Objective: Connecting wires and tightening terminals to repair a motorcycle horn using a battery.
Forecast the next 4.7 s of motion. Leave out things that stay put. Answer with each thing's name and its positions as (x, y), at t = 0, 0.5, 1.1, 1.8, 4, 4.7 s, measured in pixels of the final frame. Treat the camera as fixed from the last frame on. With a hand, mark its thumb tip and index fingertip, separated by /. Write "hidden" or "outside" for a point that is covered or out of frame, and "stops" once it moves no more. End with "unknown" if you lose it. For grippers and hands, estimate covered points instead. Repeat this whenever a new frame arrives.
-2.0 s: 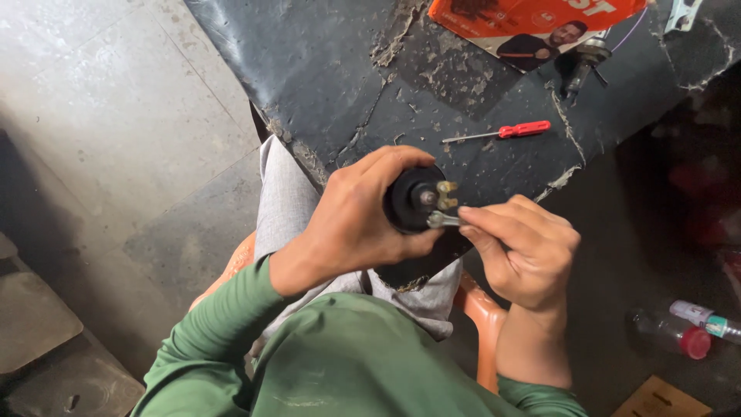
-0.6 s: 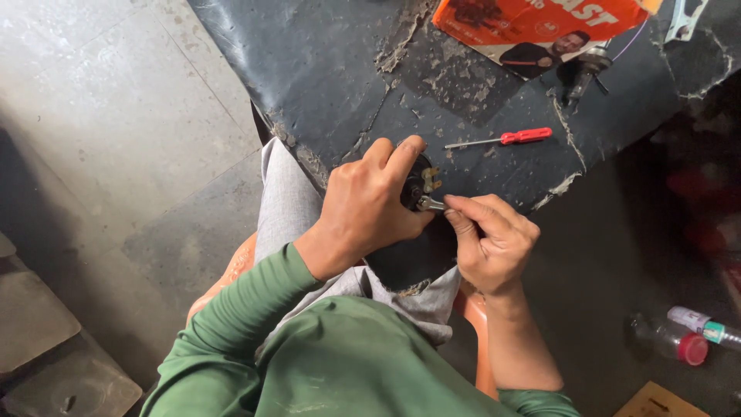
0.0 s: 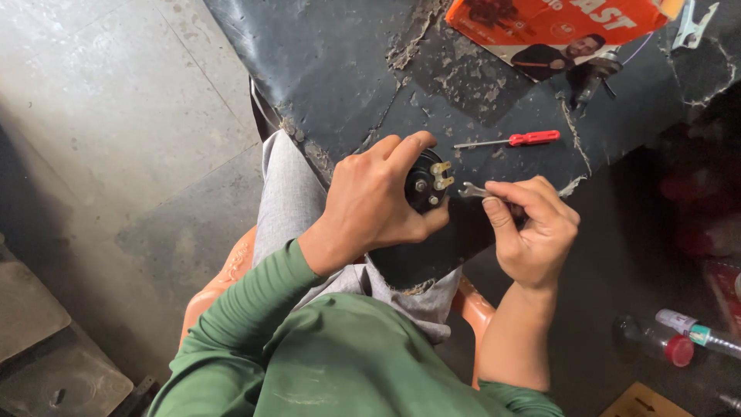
purple wire with metal clamp: (637, 50) (637, 50) (660, 28) outside outside outside
left hand: (441, 202)/(430, 140) (450, 194)/(444, 129) (443, 158)/(445, 86) (464, 140)/(468, 104) (395, 128)/(388, 91) (353, 143)/(356, 93)
right hand: (485, 191)/(492, 183) (627, 120)/(632, 116) (630, 70)/(636, 75) outside unknown

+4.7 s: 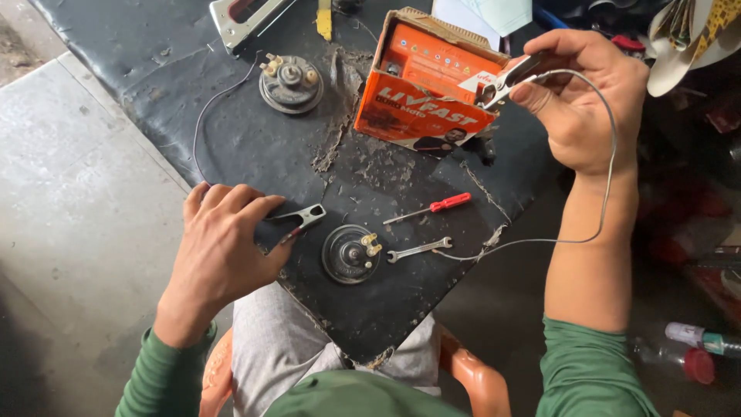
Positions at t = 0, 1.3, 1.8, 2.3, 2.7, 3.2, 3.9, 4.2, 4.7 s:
purple wire with metal clamp: (196, 133) hidden hidden hidden (229, 144) (329, 143) (333, 146) (331, 149) (344, 149)
grey wire with metal clamp: (610, 174) (603, 170) (597, 163) (602, 188) (623, 207) (588, 217) (585, 222) (584, 222) (596, 221)
right hand: (509, 84)/(532, 46) (567, 216)/(581, 179) (553, 226)/(565, 186) (465, 272)/(472, 261) (462, 245)/(469, 242) (428, 300)/(429, 284) (423, 275)/(429, 272) (426, 275)/(432, 271) (428, 273)/(434, 269)

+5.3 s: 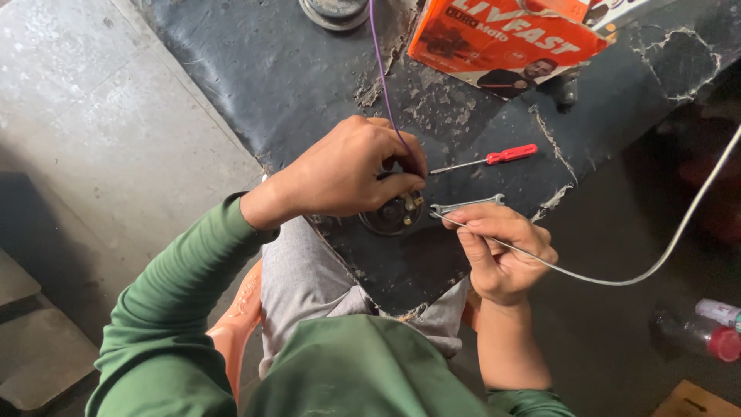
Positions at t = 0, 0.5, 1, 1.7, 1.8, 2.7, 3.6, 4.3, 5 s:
black round motorcycle horn: (390, 212) (390, 212) (390, 212) (390, 212) (390, 212) (364, 204) (360, 208) stops
small silver wrench: (467, 204) (467, 204) (467, 204) (467, 204) (445, 209) (435, 227) (414, 218) (401, 210) (401, 215)
purple wire with metal clamp: (380, 64) (381, 66) (384, 67) (348, 75) (338, 83) hidden hidden hidden hidden
grey wire with metal clamp: (698, 197) (686, 198) (685, 213) (625, 168) stops
left hand: (414, 187)/(415, 177) (413, 188)/(415, 176) (409, 188)/(409, 178) (367, 154)/(371, 141) (350, 164)/(355, 158) (387, 233)/(356, 166) (383, 222)/(350, 173) (380, 226)/(352, 173) (378, 233)/(355, 177)
right hand: (462, 223)/(471, 221) (457, 219)/(466, 218) (455, 213)/(466, 213) (467, 223)/(471, 207) (456, 217)/(456, 201) (427, 226)/(436, 220) (414, 213)/(410, 195) (402, 211)/(405, 195) (400, 215)/(405, 200)

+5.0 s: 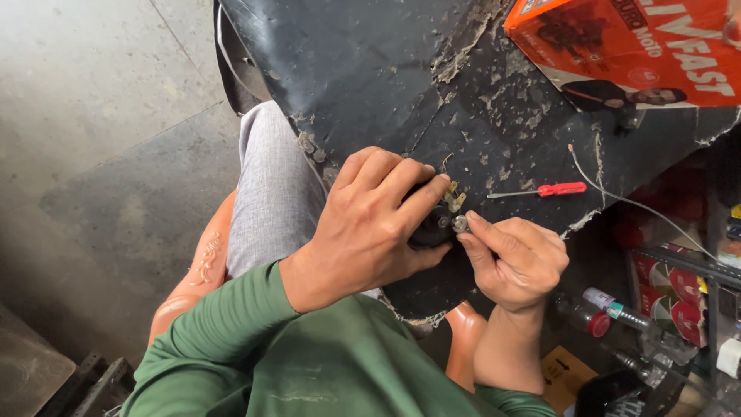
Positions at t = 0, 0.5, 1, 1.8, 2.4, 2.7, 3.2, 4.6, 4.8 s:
small silver wrench: (472, 233) (496, 239) (500, 231) stops
purple wire with metal clamp: hidden hidden outside (508, 27) (515, 32) (497, 28) (508, 36) (505, 42) (504, 48)
grey wire with metal clamp: (669, 220) (669, 220) (709, 270) (697, 289) (695, 290) (697, 294) (700, 293) (694, 293) (672, 238)
left hand: (437, 244)/(447, 181) (462, 257)/(466, 145) outside (480, 172)/(474, 160) (478, 174)/(476, 161) (474, 172)/(472, 156) (475, 179)/(476, 164) (469, 180)/(474, 164) (469, 172)/(472, 154)
right hand: (458, 225)/(473, 213) (476, 233)/(499, 220) (604, 185)/(621, 182) (496, 213)/(516, 220) (487, 212)/(508, 220) (488, 214)/(512, 220) (483, 211)/(507, 213) (535, 198)/(583, 185) (540, 238)/(582, 220)

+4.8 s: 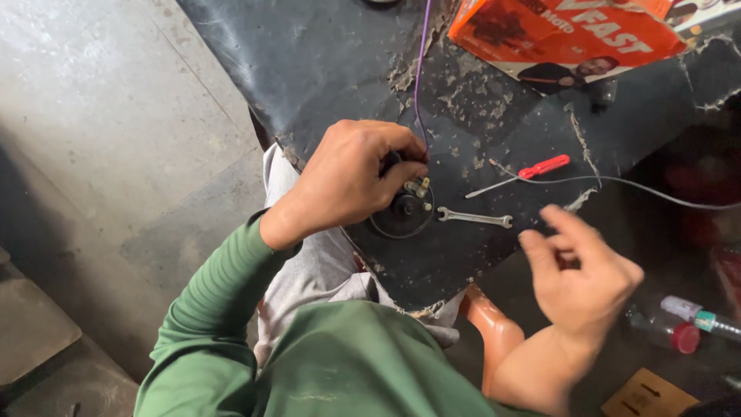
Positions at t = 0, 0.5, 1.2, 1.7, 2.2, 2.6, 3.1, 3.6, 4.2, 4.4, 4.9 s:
black round motorcycle horn: (402, 208) (402, 208) (395, 210) (395, 209) (392, 209) (392, 208) (387, 211) stops
small silver wrench: (475, 218) (466, 214) (458, 221) (447, 211) (454, 222) (453, 223) (504, 191) (524, 173) (457, 218) (462, 216) (496, 217)
grey wire with metal clamp: (660, 195) (660, 195) (660, 195) (660, 195) (660, 195) (660, 195) (673, 174) (683, 181) (642, 198) (641, 197) (664, 184)
red-handled screwdriver: (521, 175) (521, 175) (521, 175) (521, 175) (521, 175) (521, 175) (521, 175) (500, 177) (494, 164) (490, 163) (486, 170)
left hand: (421, 171)/(421, 155) (416, 168)/(415, 153) (412, 168)/(411, 156) (411, 167)/(411, 154) (411, 168)/(410, 155) (411, 167)/(410, 155) stops
right hand: (525, 223)/(560, 197) (470, 225)/(475, 216) (437, 219)/(447, 199) (434, 214)/(442, 195) (428, 215)/(440, 201) (431, 213)/(443, 200) (491, 172)/(498, 164) (514, 163)/(523, 145) (438, 197)/(440, 186) (442, 193)/(445, 181) (461, 202)/(484, 176)

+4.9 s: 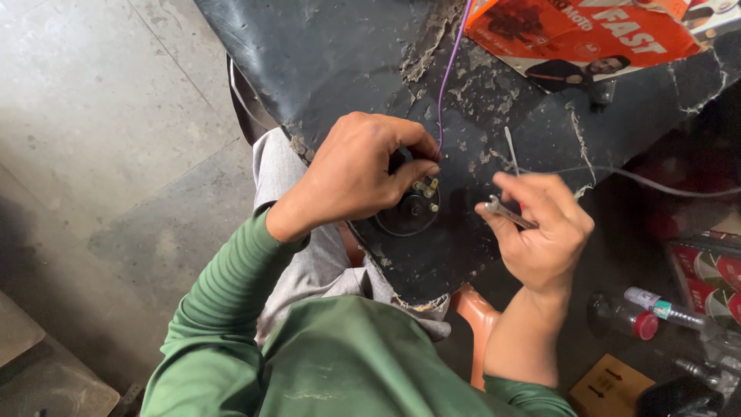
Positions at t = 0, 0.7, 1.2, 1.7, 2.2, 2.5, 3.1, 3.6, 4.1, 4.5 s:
small silver wrench: (513, 217) (496, 222) (476, 222) (484, 223) (486, 217) (493, 215) (474, 215) (479, 218) (480, 221) (498, 202)
grey wire with metal clamp: (671, 190) (675, 222) (654, 208) (656, 208) (651, 208) (654, 207) (650, 203) (652, 207) stops
right hand: (477, 201)/(502, 175) (494, 190)/(498, 178) (447, 195)/(458, 188) (451, 194)/(462, 186) (456, 187)/(466, 182) (466, 185)/(474, 180) (451, 190)/(461, 183) (453, 188)/(461, 180) (451, 189)/(461, 182) (473, 180)/(485, 172)

